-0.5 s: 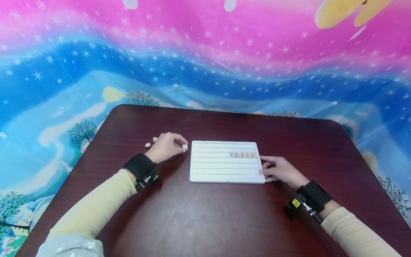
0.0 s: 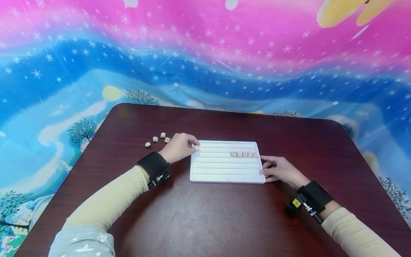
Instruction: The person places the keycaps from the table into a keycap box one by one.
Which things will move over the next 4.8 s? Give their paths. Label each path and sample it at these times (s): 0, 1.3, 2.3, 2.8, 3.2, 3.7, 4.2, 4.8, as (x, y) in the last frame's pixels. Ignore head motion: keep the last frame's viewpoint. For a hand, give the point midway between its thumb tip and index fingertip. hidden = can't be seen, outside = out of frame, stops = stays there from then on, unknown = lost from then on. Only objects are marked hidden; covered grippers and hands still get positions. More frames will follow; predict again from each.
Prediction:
small beige keycap: (197, 147) (221, 149) (228, 153) stops
left hand: (200, 148) (223, 150) (231, 155) (232, 155) (232, 155) (231, 152) (222, 143) (192, 140)

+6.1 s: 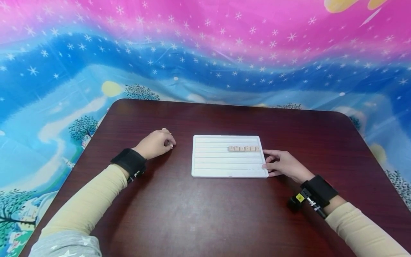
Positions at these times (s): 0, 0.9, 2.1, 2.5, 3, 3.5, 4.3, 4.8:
small beige keycap: (171, 146) (173, 146) (185, 143) (192, 140) (203, 139) (211, 140) (221, 146) (226, 148)
left hand: (175, 146) (177, 146) (190, 143) (196, 141) (207, 140) (214, 142) (224, 148) (228, 149)

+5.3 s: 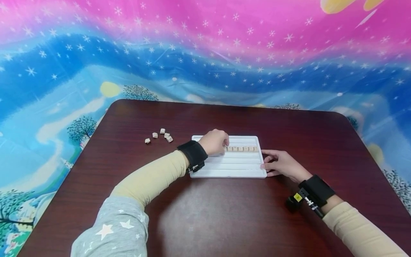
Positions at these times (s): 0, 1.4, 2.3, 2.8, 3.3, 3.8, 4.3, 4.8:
left hand: (227, 149) (226, 149) (226, 145) (213, 140) (192, 139) (175, 138) stops

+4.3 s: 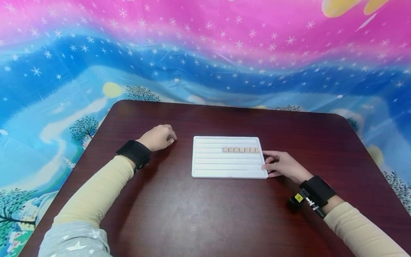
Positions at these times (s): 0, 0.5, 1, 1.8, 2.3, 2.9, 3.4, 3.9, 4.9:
small beige keycap: (171, 140) (171, 139) (172, 139) (179, 138) (184, 138) (199, 136) (211, 139) (216, 145) (220, 149)
left hand: (175, 140) (176, 140) (176, 141) (182, 140) (188, 140) (203, 138) (215, 140) (219, 148) (221, 150)

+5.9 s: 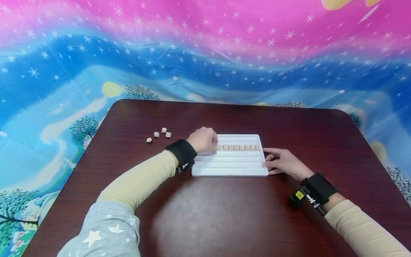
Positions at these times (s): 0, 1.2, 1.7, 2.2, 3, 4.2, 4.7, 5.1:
left hand: (219, 147) (223, 147) (223, 147) (220, 141) (190, 135) (173, 136) stops

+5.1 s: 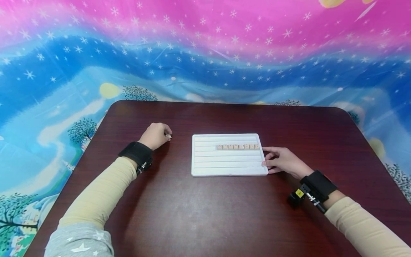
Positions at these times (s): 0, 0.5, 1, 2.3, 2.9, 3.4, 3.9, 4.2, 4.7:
small beige keycap: (168, 136) (171, 136) (178, 137) (209, 143) (214, 146) stops
left hand: (172, 136) (175, 136) (182, 137) (211, 144) (215, 146) (217, 146) (217, 147) (217, 146) (210, 138)

